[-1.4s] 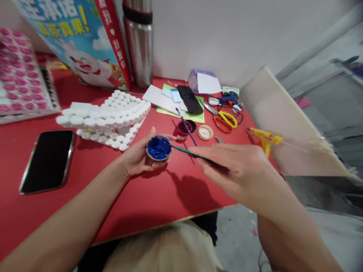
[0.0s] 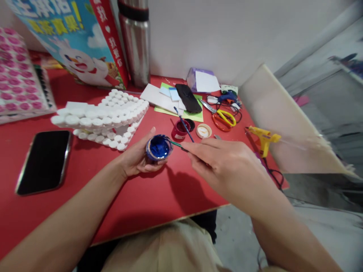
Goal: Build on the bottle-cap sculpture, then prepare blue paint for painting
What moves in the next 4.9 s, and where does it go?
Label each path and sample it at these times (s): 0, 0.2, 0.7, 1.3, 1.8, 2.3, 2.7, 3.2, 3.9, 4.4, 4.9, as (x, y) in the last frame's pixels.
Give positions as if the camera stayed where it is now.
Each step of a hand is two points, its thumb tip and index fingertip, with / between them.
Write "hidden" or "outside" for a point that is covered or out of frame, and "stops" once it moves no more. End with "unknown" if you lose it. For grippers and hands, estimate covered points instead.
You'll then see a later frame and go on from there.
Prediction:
small jar of blue paint: (159, 149) (158, 150) (159, 148) (161, 148) (160, 149) (159, 149) (159, 149) (160, 143) (161, 142) (160, 146) (162, 142)
green-handled paintbrush: (183, 148) (180, 147) (174, 152) (183, 149) (182, 151) (181, 150) (179, 148) (184, 141) (186, 144) (178, 146) (179, 146)
left hand: (155, 126)/(166, 155) (155, 127)/(164, 159) (155, 125)/(160, 161) (156, 126)/(167, 160) (156, 127)/(166, 158) (156, 126)/(166, 158) (156, 126)/(162, 161) (159, 123)/(166, 152) (158, 122)/(165, 151) (159, 124)/(166, 153) (160, 121)/(170, 145)
right hand: (192, 153)/(187, 155) (191, 155)/(186, 156) (189, 159)/(181, 157) (190, 155)/(191, 159) (189, 155)/(187, 159) (190, 155)/(181, 151) (191, 154)/(181, 152) (192, 147)/(183, 143) (191, 147)/(183, 146) (186, 150)/(190, 156) (184, 150)/(190, 154)

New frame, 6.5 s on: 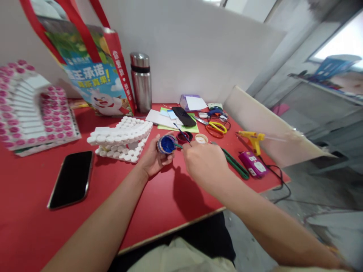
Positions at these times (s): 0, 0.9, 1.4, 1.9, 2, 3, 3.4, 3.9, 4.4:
green-handled paintbrush: (181, 147) (179, 142) (178, 139) (183, 138) (184, 137) (183, 137) (182, 137) (180, 137) (178, 140)
left hand: (161, 135)/(173, 133) (156, 135)/(171, 138) (158, 135)/(171, 138) (157, 138)/(169, 139) (160, 139)/(168, 141) (157, 134)/(173, 141) stops

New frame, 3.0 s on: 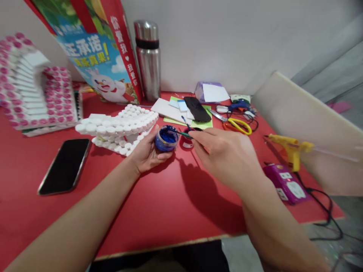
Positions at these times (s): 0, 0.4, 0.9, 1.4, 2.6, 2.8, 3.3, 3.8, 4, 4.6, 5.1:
green-handled paintbrush: (188, 135) (187, 135) (184, 135) (181, 138) (183, 138) (182, 138) (184, 138) (184, 135) (184, 136) (178, 142) (191, 135)
right hand: (198, 140)/(192, 139) (198, 141)/(194, 143) (194, 141)/(189, 142) (192, 143)/(186, 142) (194, 143)/(187, 143) (194, 143)/(189, 146) (196, 144)/(190, 144) (193, 140)/(190, 141) (193, 142)/(190, 142) (190, 146)/(186, 147) (201, 140)/(200, 146)

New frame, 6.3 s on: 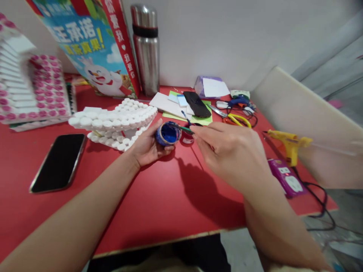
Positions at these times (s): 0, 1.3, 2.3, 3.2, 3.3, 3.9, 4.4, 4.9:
green-handled paintbrush: (189, 131) (186, 132) (184, 143) (187, 138) (181, 138) (191, 139) (178, 146) (184, 140)
left hand: (162, 120)/(174, 130) (163, 118)/(173, 138) (167, 126)/(180, 133) stops
right hand: (200, 134)/(194, 137) (200, 139)/(193, 143) (204, 156)/(193, 161) (204, 148)/(200, 157) (200, 149)/(194, 155) (210, 156)/(201, 159) (195, 156)/(187, 158) (201, 154)/(194, 156)

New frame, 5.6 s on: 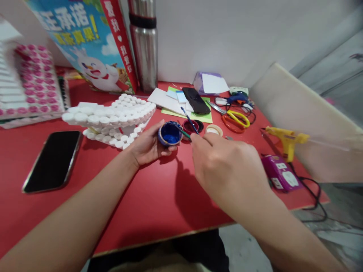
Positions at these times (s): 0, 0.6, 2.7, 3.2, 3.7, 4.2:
green-handled paintbrush: (187, 135) (183, 136) (182, 140) (182, 145) (182, 149) (187, 142)
right hand: (203, 149)/(198, 152) (194, 144)/(190, 148) (193, 139)/(193, 145) unknown

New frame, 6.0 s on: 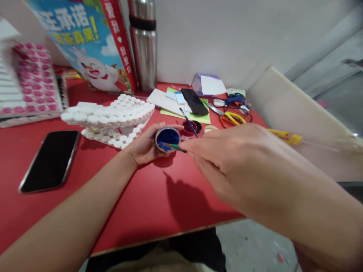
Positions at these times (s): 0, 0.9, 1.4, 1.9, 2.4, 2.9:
green-handled paintbrush: hidden (191, 134) (179, 134) (184, 132) (183, 132) (178, 132)
left hand: (166, 124)/(181, 128) (163, 124)/(176, 138) (167, 124)/(174, 143) (167, 130)/(174, 144) (166, 129)/(173, 142) (168, 131)/(168, 148)

